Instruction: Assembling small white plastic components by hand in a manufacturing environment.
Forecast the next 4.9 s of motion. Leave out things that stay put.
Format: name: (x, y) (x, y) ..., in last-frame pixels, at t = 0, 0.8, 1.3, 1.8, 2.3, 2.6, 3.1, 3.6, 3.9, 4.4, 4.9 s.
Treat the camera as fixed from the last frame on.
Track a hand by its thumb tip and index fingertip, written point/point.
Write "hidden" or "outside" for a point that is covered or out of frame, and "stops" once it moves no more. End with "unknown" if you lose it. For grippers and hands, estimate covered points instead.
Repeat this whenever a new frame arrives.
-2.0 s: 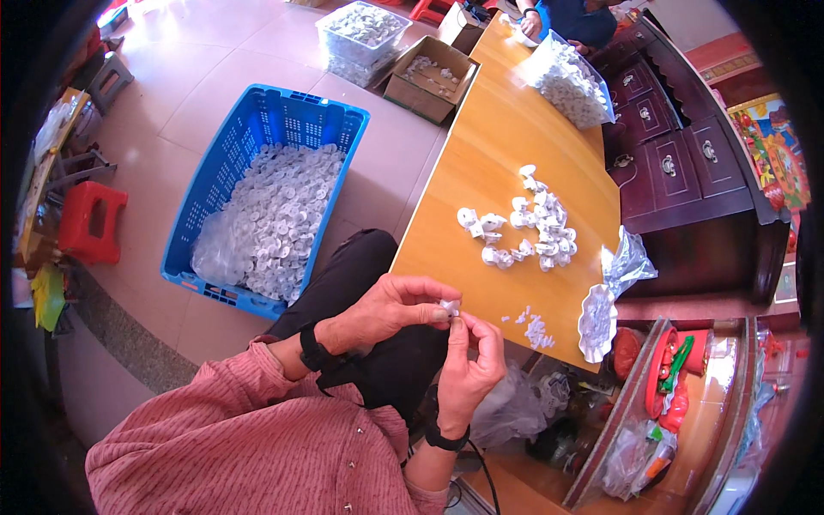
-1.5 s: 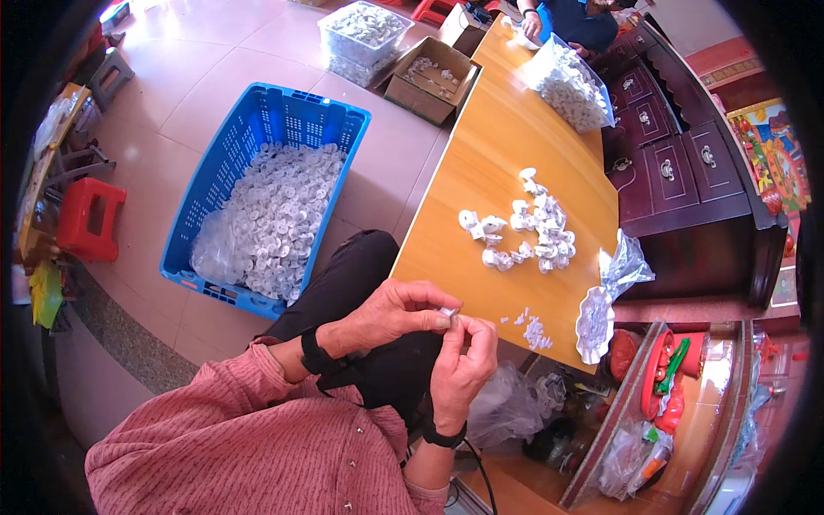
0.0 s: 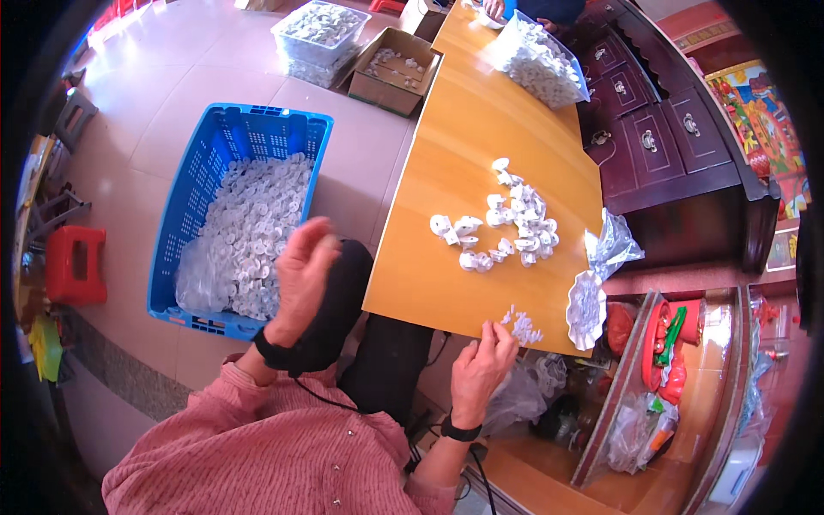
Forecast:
white round plastic component: (451, 236) hidden hidden hidden (436, 273) (437, 277) (447, 292) (446, 295) (445, 300) (442, 309) (439, 313)
left hand: (331, 241)/(327, 222) (443, 293)/(454, 276) (458, 306)/(449, 298) (452, 296)/(459, 271) (436, 272)/(437, 263) (434, 272)/(444, 258) (436, 297)/(448, 274) (437, 306)/(448, 284) (437, 312)/(449, 288) (437, 321)/(449, 298) (435, 328)/(447, 304)
right hand: (480, 342)/(489, 322) (475, 337)/(479, 334) (464, 304)/(470, 297) (461, 303)/(470, 291) (456, 303)/(460, 298) (458, 309)/(461, 305) (462, 309)/(463, 302) (457, 313)/(458, 311) (453, 311)/(456, 311) (451, 316)/(455, 318) (449, 321)/(453, 322)

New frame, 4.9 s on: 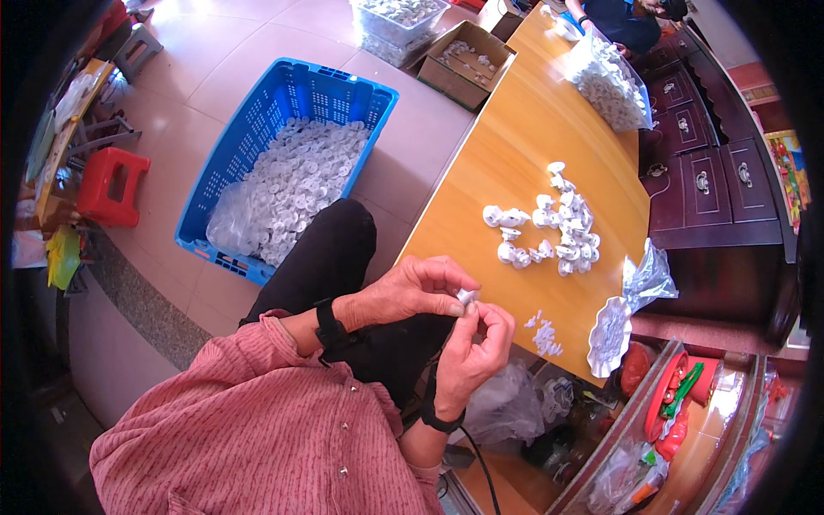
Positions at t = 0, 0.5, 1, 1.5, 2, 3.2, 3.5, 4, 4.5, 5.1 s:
white round plastic component: (466, 296) (457, 299) (456, 304) (448, 306) (380, 208) hidden hidden hidden hidden hidden
white round plastic component: (506, 251) (506, 251) (506, 251) (506, 251) (506, 251) (508, 255) (490, 265) (472, 270) (473, 274) (472, 277)
left hand: (458, 311)/(475, 290) (451, 317)/(469, 296) (451, 320)/(466, 300) (442, 324)/(459, 301) (375, 207)/(383, 196) (496, 271)/(513, 256) (483, 269)/(486, 263) (467, 276)/(474, 261) (468, 279)/(476, 267) (464, 281)/(474, 267)
right hand: (474, 307)/(478, 310) (464, 311)/(469, 313) (464, 314)/(468, 318) (463, 316)/(462, 318) (456, 317)/(457, 318) (509, 336)/(517, 328) (499, 333)/(508, 315) (505, 335)/(522, 316) (488, 331)/(501, 317) (484, 325)/(484, 321)

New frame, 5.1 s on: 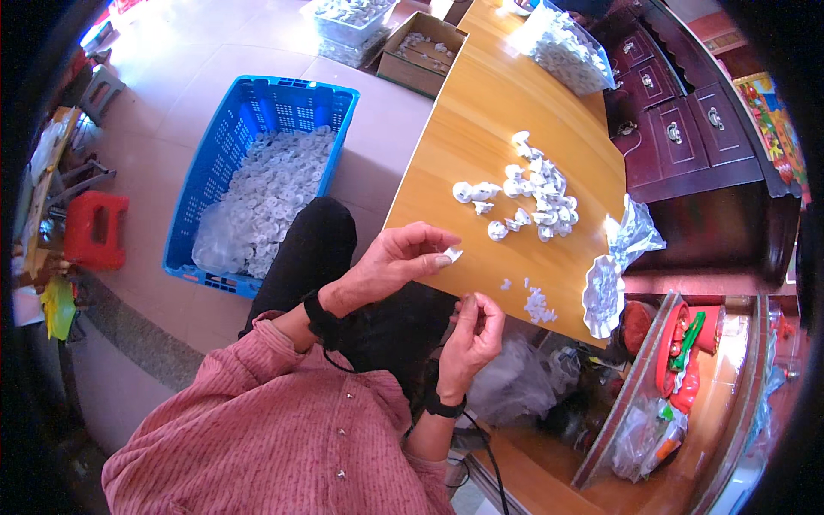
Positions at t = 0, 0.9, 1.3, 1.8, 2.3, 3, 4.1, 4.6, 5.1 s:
white round plastic component: (452, 255) (442, 273) (443, 278) (441, 280) (440, 284) (435, 287) (429, 284) (331, 181) hidden
tiny white plastic pin: (474, 289) (452, 290) (448, 288) (445, 290) (445, 293) hidden hidden hidden hidden
left hand: (444, 260)/(453, 245) (430, 274)/(448, 259) (430, 284)/(448, 264) (431, 289)/(447, 269) (430, 294)/(448, 272) (428, 300)/(444, 282) (425, 294)/(439, 277) (330, 185)/(335, 172) (364, 186)/(362, 170)
right hand: (472, 301)/(472, 297) (454, 296)/(479, 281) (451, 294)/(473, 279) (447, 294)/(470, 281) (448, 297)/(470, 280) (450, 291)/(461, 283) (443, 288)/(439, 293) (449, 294)/(448, 298) (497, 302)/(503, 299)

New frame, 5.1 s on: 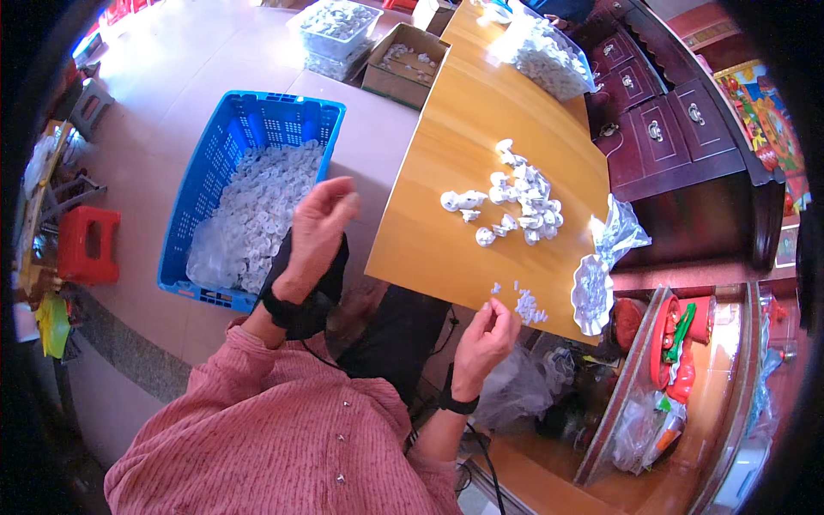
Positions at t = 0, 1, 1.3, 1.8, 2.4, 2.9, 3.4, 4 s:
white round plastic component: (449, 201) (438, 229) (430, 242) (431, 245) (426, 237) stops
left hand: (353, 198)/(351, 183) (434, 235)/(437, 224) (429, 250)/(430, 236) (429, 252)/(430, 238) (458, 289)/(471, 275) (454, 292)/(468, 278) (462, 296)/(474, 287) (461, 299)/(471, 289)
right hand: (487, 305)/(493, 302) (502, 296)/(506, 294) (493, 292)/(498, 284) (487, 300)/(490, 284) (479, 306)/(482, 287) (484, 307)/(492, 294) stops

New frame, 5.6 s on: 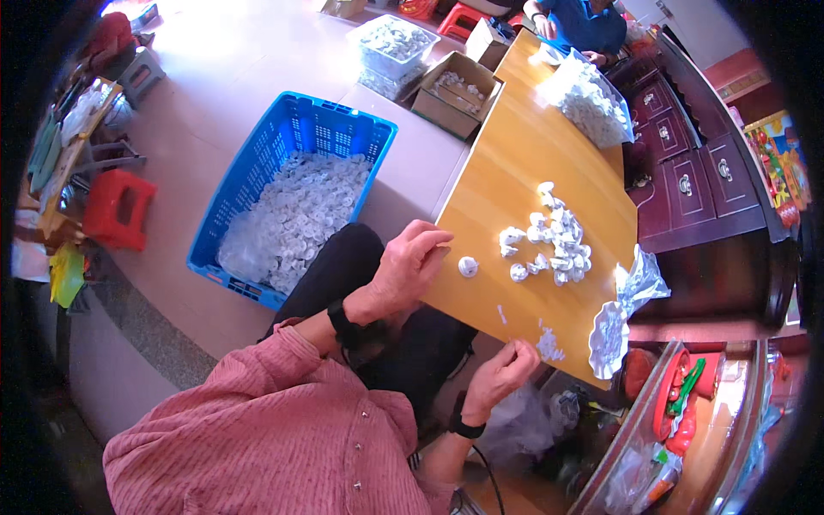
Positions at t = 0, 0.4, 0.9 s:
white round plastic component: (467, 267) (470, 275) (477, 304)
left hand: (442, 249)/(450, 237) (469, 283)/(481, 264) (467, 292)/(483, 290)
right hand: (514, 346)/(517, 346) (511, 336)/(510, 333) (498, 332)/(506, 328)

